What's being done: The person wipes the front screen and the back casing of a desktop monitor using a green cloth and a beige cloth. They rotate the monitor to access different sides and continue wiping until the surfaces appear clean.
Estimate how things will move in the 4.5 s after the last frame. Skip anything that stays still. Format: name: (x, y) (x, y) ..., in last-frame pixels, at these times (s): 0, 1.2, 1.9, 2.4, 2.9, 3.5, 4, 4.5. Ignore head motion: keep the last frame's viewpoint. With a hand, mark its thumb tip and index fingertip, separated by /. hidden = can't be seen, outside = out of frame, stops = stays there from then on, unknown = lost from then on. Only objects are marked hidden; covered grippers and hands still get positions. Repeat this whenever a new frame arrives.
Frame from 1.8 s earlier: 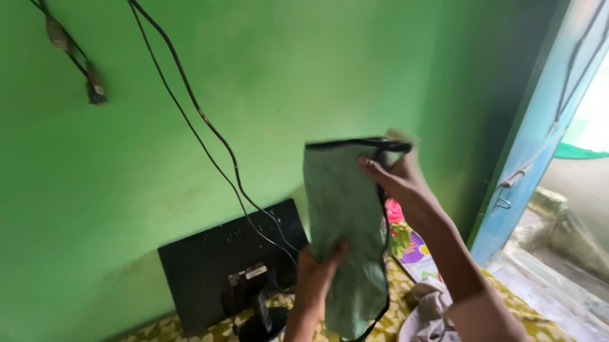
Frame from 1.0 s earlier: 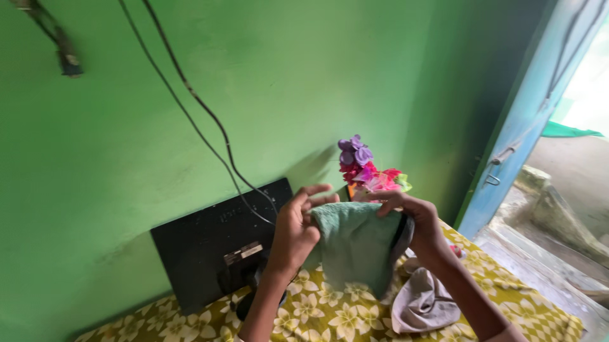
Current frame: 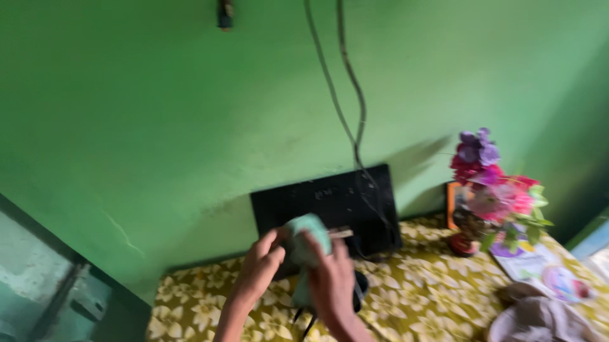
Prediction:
green cloth with black trim: (308, 249) (362, 196) (350, 200) (290, 213) (377, 198) (366, 187) (305, 192) (278, 194)
black desktop monitor: (326, 219) (319, 217) (321, 214) (339, 238) (323, 235) (314, 233) (323, 223) (334, 222)
left hand: (279, 247)/(284, 232) (255, 225)/(256, 217) (265, 221)/(261, 215) (274, 256)/(268, 236) (278, 247)/(271, 240) (273, 252)/(266, 249) (279, 229)/(277, 217) (266, 221)/(267, 210)
right hand: (312, 266)/(306, 228) (355, 189)/(362, 169) (336, 199)/(346, 182) (244, 226)/(247, 217) (371, 181)/(369, 179) (360, 179)/(359, 181) (280, 189)/(283, 192) (248, 209)/(255, 210)

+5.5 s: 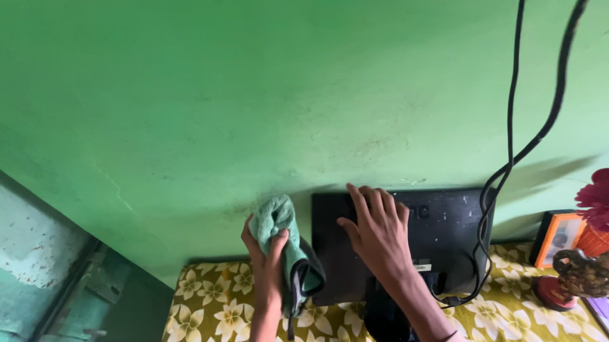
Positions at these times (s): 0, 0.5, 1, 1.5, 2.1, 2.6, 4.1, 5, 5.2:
green cloth with black trim: (285, 249) (297, 236) (303, 282) (302, 311) (299, 276) (334, 240) (413, 221) (459, 216) (455, 219)
black desktop monitor: (402, 245) (410, 254) (412, 276) (409, 267) (395, 244) (391, 243) (390, 246) (393, 242) (395, 243)
left hand: (283, 231)/(255, 215) (295, 220)/(297, 208) (290, 249)/(302, 243) (293, 295)/(290, 290) (286, 255)/(275, 242) (290, 226)/(298, 222) (342, 242)/(332, 203) (339, 250)/(380, 203) (354, 246)/(403, 209)
right hand: (340, 220)/(350, 187) (321, 235)/(342, 211) (322, 243)/(343, 220) (317, 245)/(338, 222) (316, 217)/(334, 191) (333, 245)/(338, 202) (414, 213)/(433, 189) (453, 214)/(489, 188) (453, 215)/(476, 189)

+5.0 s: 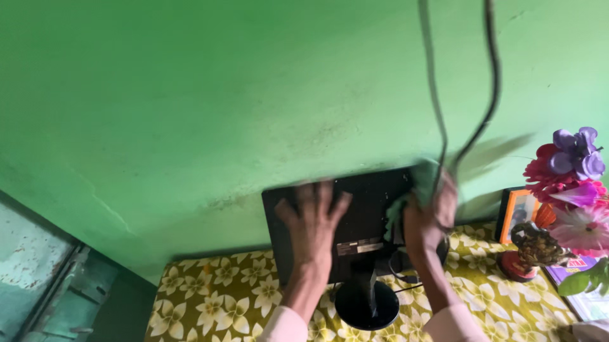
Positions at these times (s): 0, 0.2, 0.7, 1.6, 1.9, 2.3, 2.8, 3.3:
green cloth with black trim: (419, 199) (414, 202) (501, 291) (424, 285) (408, 200) (416, 241) (416, 223) (426, 220)
left hand: (308, 238)/(344, 191) (322, 233)/(367, 196) (336, 232)/(372, 192) (334, 243)/(368, 185) (327, 222)/(374, 183) (330, 228)/(373, 185) stops
right hand: (414, 198)/(444, 172) (412, 199)/(431, 173) (463, 268)/(491, 249) (429, 297)/(404, 278) (410, 216)/(406, 188) (417, 256)/(408, 230) (424, 238)/(410, 210) (439, 233)/(426, 200)

